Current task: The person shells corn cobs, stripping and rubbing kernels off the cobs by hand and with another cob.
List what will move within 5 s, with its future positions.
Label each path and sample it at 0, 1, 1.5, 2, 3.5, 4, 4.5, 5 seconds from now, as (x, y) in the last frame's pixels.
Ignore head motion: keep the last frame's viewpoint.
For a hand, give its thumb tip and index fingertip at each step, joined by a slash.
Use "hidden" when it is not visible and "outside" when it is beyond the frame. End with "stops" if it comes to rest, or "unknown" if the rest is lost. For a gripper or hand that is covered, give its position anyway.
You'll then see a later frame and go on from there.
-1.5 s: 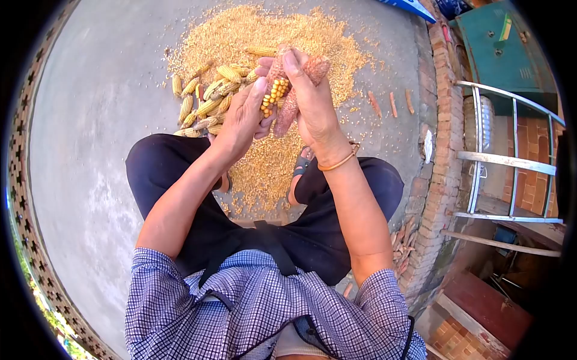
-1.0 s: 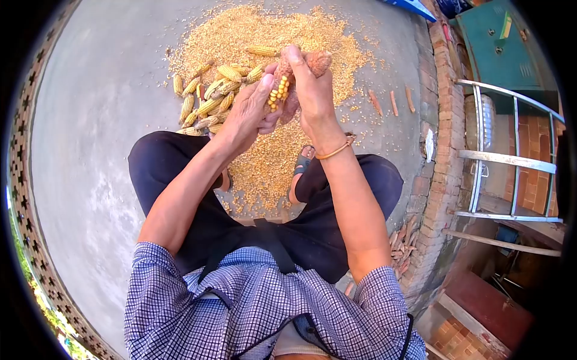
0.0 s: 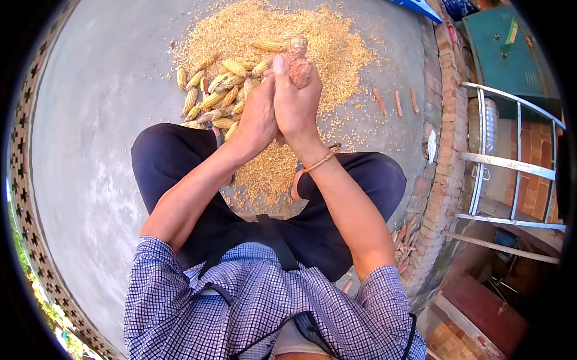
reddish corn cob with a tapered tip: (294, 52) (280, 66) (265, 59) (251, 75) (255, 74) (254, 77) (261, 71) (249, 70)
bare red corn cob: (300, 76) (316, 89) (304, 108) (288, 105) (293, 116) (287, 112) (292, 109) (291, 101)
left hand: (286, 84)/(290, 73) (261, 53)/(281, 62) (244, 49)/(263, 47) (227, 58)/(247, 55) (241, 49)/(265, 35) (241, 64)/(267, 45) (243, 51)/(262, 45) (229, 45)/(259, 51)
right hand: (276, 58)/(281, 61) (312, 49)/(308, 53) (292, 70)/(283, 76) (260, 103)/(263, 99) (260, 101)/(260, 101) (249, 113)/(258, 101) (266, 103)/(281, 88) (260, 95)/(264, 96)

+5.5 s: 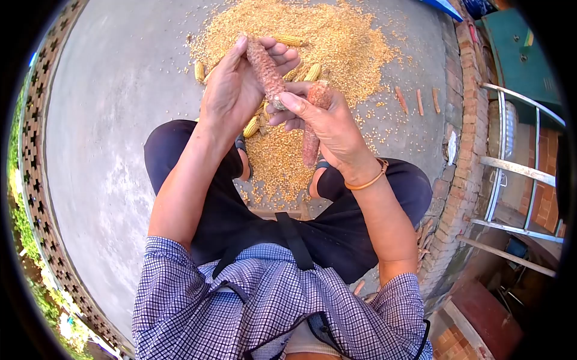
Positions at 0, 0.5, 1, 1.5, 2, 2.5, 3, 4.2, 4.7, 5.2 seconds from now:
reddish corn cob with a tapered tip: (266, 72) (273, 66) (394, 55) hidden hidden hidden hidden hidden hidden hidden
bare red corn cob: (314, 124) (321, 119) (440, 100) (438, 99) (436, 98) hidden hidden (335, 40) (373, 76) (371, 81)
plump yellow ear of corn: hidden hidden (306, 93) (306, 93) (306, 93) (306, 93) (298, 89) (280, 37) (312, 48) (313, 53)
left hand: (239, 39)/(271, 43) (241, 35)/(276, 38) (251, 47)/(272, 42) (314, 140)/(319, 120) (310, 172)/(312, 155) (300, 182)/(303, 169) (297, 166)/(306, 145) (277, 70)/(263, 27) (311, 103)/(303, 62) (314, 110)/(304, 63)
right hand: (288, 93)/(274, 94) (297, 91)/(286, 85) (413, 83)/(415, 74) (420, 276)/(425, 276) (426, 102)/(428, 107) (326, 80)/(330, 82) (303, 96)/(308, 95) (307, 58)/(304, 39) (328, 73)/(332, 37) (335, 73)/(337, 40)

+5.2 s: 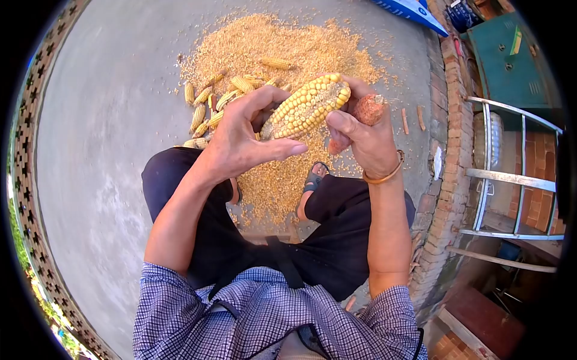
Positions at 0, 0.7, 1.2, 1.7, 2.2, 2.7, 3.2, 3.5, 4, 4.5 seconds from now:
bare red corn cob: (358, 121) (352, 119) (351, 121) (352, 123) (343, 118) (339, 130) (340, 113) (337, 128) (341, 116) (341, 129)
plump yellow ear of corn: (306, 108) (295, 107) (288, 112) (313, 124) (313, 135) (317, 131) (316, 135) (320, 142) (322, 137) (322, 133)
left hand: (304, 151)/(295, 103) (269, 86)/(315, 98) (260, 85)/(305, 97) (300, 127)/(314, 113) (307, 151)/(298, 133) (309, 148)/(307, 126) (305, 149)/(305, 120) (305, 155)/(306, 128) (317, 156)/(319, 137) (319, 149)/(316, 130)
right hand: (324, 116)/(327, 79) (351, 78)/(336, 79) (344, 83)/(328, 82) (345, 85)/(328, 89) (317, 95)/(315, 114) (329, 88)/(316, 104) (317, 92)/(316, 109) (319, 93)/(313, 104) (312, 101)/(319, 118) (325, 92)/(315, 105)

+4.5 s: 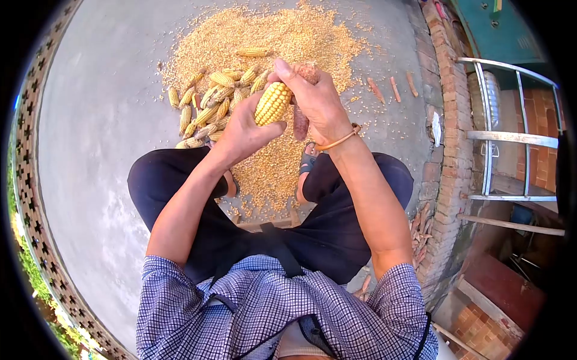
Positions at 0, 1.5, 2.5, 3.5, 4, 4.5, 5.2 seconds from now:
bare red corn cob: (303, 99) (299, 100) (302, 83) (304, 104) (297, 78) (289, 88) (300, 98)
left hand: (287, 124)/(283, 106) (282, 114)/(271, 99) (280, 124)/(270, 99) (295, 132)/(291, 109) (285, 126)/(284, 107) (291, 129)/(283, 105) (256, 83)/(286, 88)
right hand: (277, 65)/(273, 81) (278, 65)/(273, 82) (276, 66)/(275, 82) (296, 53)/(284, 69) (276, 63)/(287, 82) (266, 76)/(271, 84) (291, 48)/(276, 60)

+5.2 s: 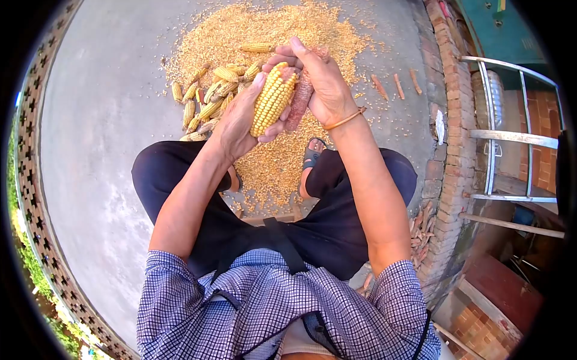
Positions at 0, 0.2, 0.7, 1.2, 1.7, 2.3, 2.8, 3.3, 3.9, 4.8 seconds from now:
bare red corn cob: (305, 90) (295, 91) (304, 65) (295, 95) (285, 77) (297, 100) (292, 86) (310, 87) (296, 96) (305, 90)
plump yellow ear of corn: (272, 99) (268, 96) (283, 102) (265, 94) (269, 117) (276, 102) (270, 103) (287, 104) (278, 108) (280, 105)
left hand: (261, 75)/(291, 81) (255, 71)/(284, 83) (283, 89)/(284, 87) (253, 71)/(278, 78) (270, 79)/(285, 87) (299, 105)/(299, 87) (259, 73)/(286, 83) (279, 78)/(299, 90) (275, 83)/(279, 81) (267, 75)/(295, 80)
right hand: (295, 41)/(281, 53) (271, 60)/(269, 66) (283, 51)/(285, 72) (277, 54)/(271, 62) (269, 71)/(276, 78) (273, 55)/(269, 64) (271, 66)/(266, 62) (296, 53)/(284, 60) (277, 61)/(269, 74) (290, 51)/(280, 62)

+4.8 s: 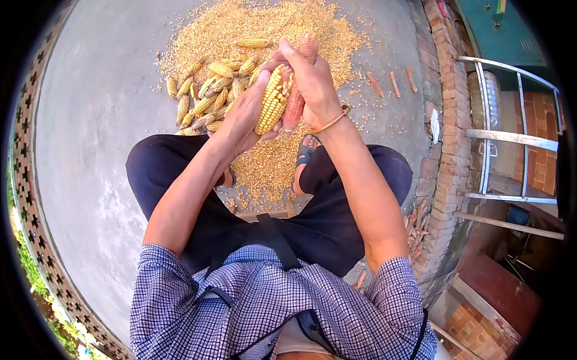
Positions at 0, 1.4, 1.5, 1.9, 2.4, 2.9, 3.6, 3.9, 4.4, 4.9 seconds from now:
bare red corn cob: (299, 85) (296, 97) (296, 89) (309, 82) (294, 98) (300, 90) (281, 66) (280, 87) (284, 75) (278, 67)
plump yellow ear of corn: (274, 99) (284, 94) (273, 95) (257, 89) (270, 105) (269, 95) (263, 113) (258, 90) (265, 91) (258, 85)
left hand: (262, 68)/(290, 75) (283, 80)/(282, 78) (265, 67)/(285, 79) (243, 60)/(276, 86) (264, 72)/(281, 71) (252, 66)/(279, 69) (262, 80)/(279, 73) (247, 63)/(272, 66) (253, 65)/(274, 65) (258, 73)/(275, 69)
right hand: (286, 45)/(275, 57) (286, 61)/(276, 67) (298, 46)/(278, 55) (305, 41)/(282, 44) (279, 60)/(270, 68) (294, 47)/(278, 53) (257, 60)/(267, 65) (249, 70)/(266, 53) (259, 49)/(265, 53) (250, 63)/(274, 61)

